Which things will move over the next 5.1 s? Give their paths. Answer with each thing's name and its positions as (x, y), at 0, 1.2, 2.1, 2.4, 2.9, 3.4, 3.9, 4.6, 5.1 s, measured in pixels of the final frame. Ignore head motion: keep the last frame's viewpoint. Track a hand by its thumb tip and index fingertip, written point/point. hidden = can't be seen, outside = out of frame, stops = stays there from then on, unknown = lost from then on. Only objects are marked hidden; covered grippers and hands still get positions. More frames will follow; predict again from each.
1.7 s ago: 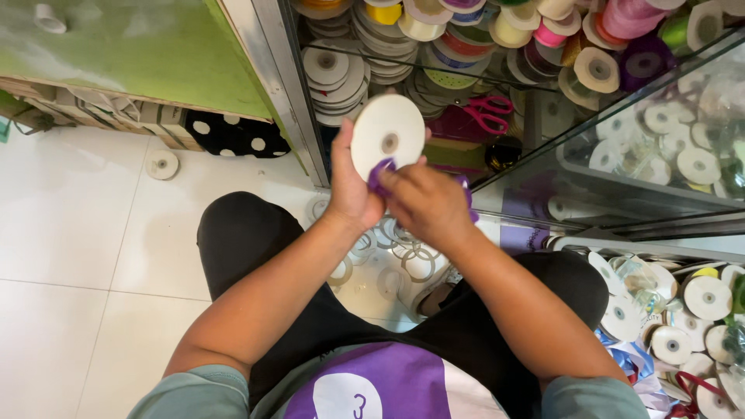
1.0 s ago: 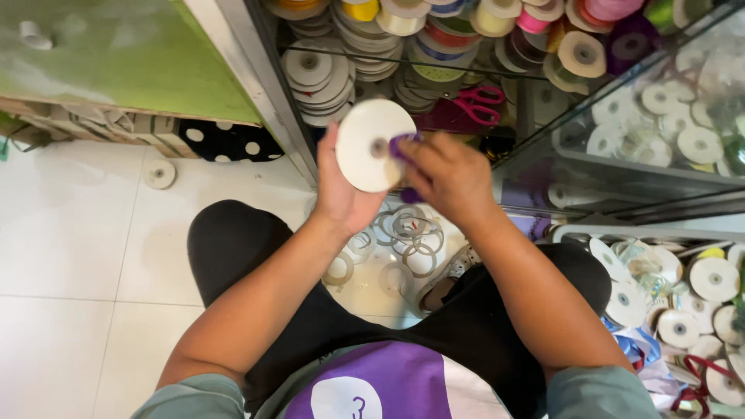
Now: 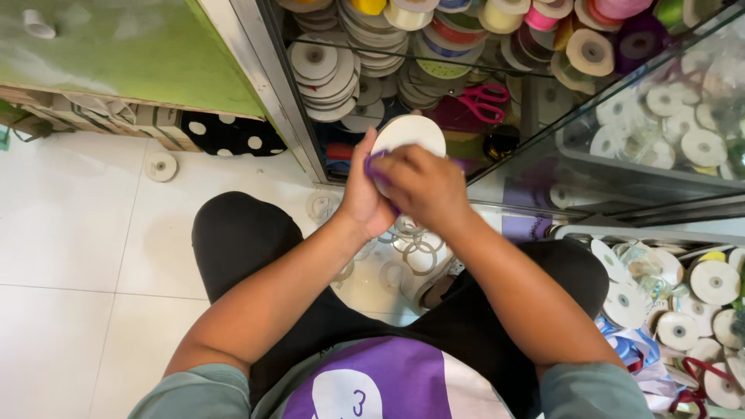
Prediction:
white ribbon spool: (409, 147) (394, 150) (432, 121) (398, 103) (360, 85) (347, 70) (339, 70) (326, 69) (317, 72)
purple cloth: (382, 172) (451, 190) (461, 189) (421, 180) (382, 162) (358, 150) (359, 151) (374, 129) (365, 137)
small stack of white ribbon spools: (314, 57) (314, 57) hidden hidden hidden (306, 41) (307, 41) (305, 49) (305, 49)
left hand: (369, 135)/(407, 144) (368, 129)/(382, 120) (336, 76)/(346, 68) (332, 69)/(334, 64) (352, 82)/(340, 67) (346, 84)/(335, 72) (345, 85)/(345, 68) (343, 137)/(331, 96) (345, 125)/(297, 74)
right hand: (384, 178)/(374, 163) (460, 128)/(452, 108) (459, 122)/(450, 119) (426, 109)/(419, 107) (377, 94)/(370, 95) (349, 89)/(347, 91) (350, 93)/(348, 97) (355, 76)/(354, 76) (334, 83)/(326, 58)

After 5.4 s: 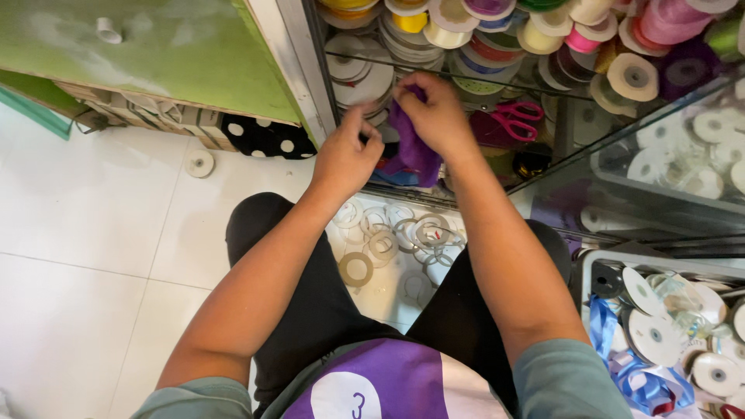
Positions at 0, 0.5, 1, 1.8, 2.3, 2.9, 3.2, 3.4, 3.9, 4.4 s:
purple cloth: (416, 142) (467, 215) (530, 262) (556, 352) (556, 352) (556, 352) (556, 352) (556, 352) (528, 342) (512, 239)
white spool with green ribbon: hidden hidden hidden (643, 286) (668, 313) (692, 329) (733, 279) (530, 240) (409, 187) (404, 161)
left hand: (376, 143)/(377, 104) (394, 132)/(388, 108) (478, 270)/(500, 202) (504, 345)/(528, 304) (474, 306)/(491, 285) (397, 256)/(412, 224) (406, 242)/(424, 210) (473, 252)/(493, 191) (377, 179)/(413, 166) (354, 150)/(412, 131)
right hand: (398, 91)/(394, 90) (432, 181)/(430, 175) (559, 243)/(581, 224) (641, 300)/(646, 277) (683, 320)/(686, 313) (701, 317)/(707, 328) (726, 277)/outside (551, 244)/(557, 208) (518, 343)/(530, 305) (557, 210)/(580, 192)

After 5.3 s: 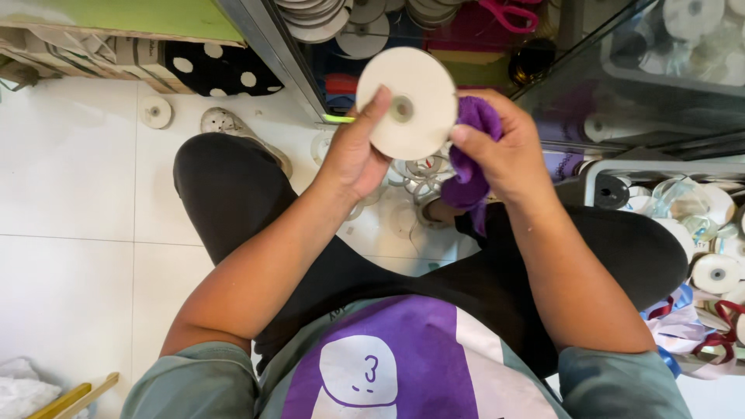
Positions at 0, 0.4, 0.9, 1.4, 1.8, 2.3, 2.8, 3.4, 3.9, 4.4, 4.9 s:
purple cloth: (471, 157) (453, 152) (466, 159) (462, 165) (469, 160) (466, 159) (472, 137) (493, 143) (464, 136) (432, 161) (481, 137)
white spool with green ribbon: (405, 105) (420, 105) (428, 116) (422, 141) (419, 142) (420, 141) (423, 160) (408, 108) (372, 72) (333, 69) (362, 91)
left hand: (382, 93)/(396, 79) (412, 114)/(400, 74) (413, 133)/(408, 103) (426, 153)/(423, 136) (423, 153)/(419, 136) (421, 151)/(419, 134) (421, 170)/(427, 144) (397, 111)/(404, 90) (292, 64)/(370, 46) (248, 66)/(345, 24) (298, 74)/(371, 31)
right hand: (452, 129)/(454, 101) (446, 122)/(452, 96) (453, 112)/(453, 94) (464, 109)/(467, 109) (458, 114)/(463, 111) (474, 100)/(470, 89) (450, 129)/(453, 118) (508, 81)/(520, 70) (495, 92)/(490, 86) (434, 162)/(443, 146) (491, 124)/(484, 100)

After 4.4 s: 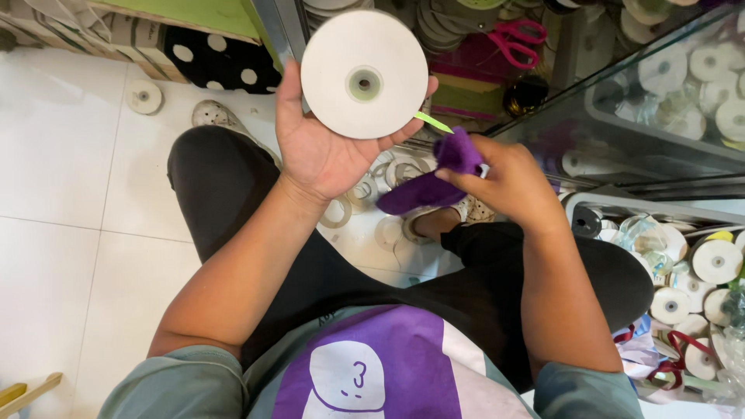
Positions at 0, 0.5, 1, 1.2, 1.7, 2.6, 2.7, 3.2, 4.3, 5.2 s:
purple cloth: (442, 175) (496, 156) (465, 139) (413, 123) (385, 153) (410, 159) (422, 153) (412, 109) (437, 155) (416, 164)
white spool with green ribbon: (364, 77) (388, 101) (424, 135) (426, 126) (407, 119) (385, 104) (402, 120) (420, 136) (373, 99) (408, 133)
left hand: (286, 63)/(379, 37) (334, 77)/(402, 47) (396, 111)/(441, 90) (387, 95)/(439, 95) (366, 88)/(418, 79) (329, 74)/(393, 51) (359, 83)/(413, 64) (383, 83)/(434, 85) (315, 72)/(378, 39) (395, 106)/(428, 87)
right hand: (441, 176)/(450, 162) (504, 146)/(497, 123) (468, 138)/(467, 118) (416, 159)/(415, 125) (401, 175)/(390, 155) (418, 158)/(408, 131) (427, 139)/(420, 109) (419, 149)/(409, 116) (444, 139)/(443, 110) (405, 150)/(409, 140)

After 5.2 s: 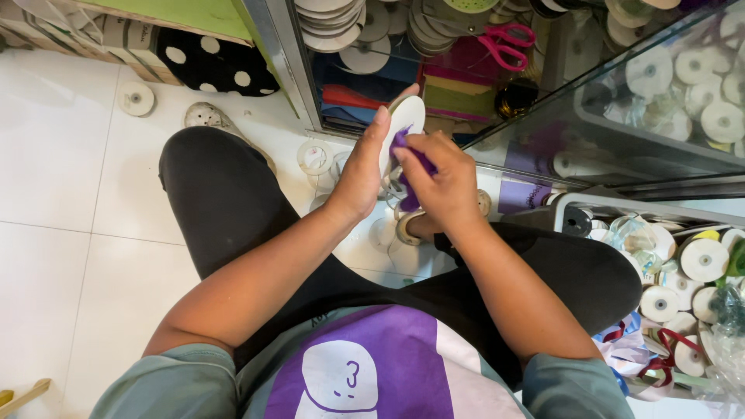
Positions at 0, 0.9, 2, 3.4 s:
purple cloth: (410, 165) (448, 135) (407, 147) (402, 180)
white spool with green ribbon: (402, 134) (410, 138) (397, 129) (419, 149)
left hand: (389, 107)/(421, 89) (375, 94)/(431, 90) (363, 92)/(402, 78) (397, 105)/(443, 119)
right hand: (399, 152)/(402, 141) (436, 128)/(442, 119) (403, 173)/(408, 144) (408, 168)/(412, 169)

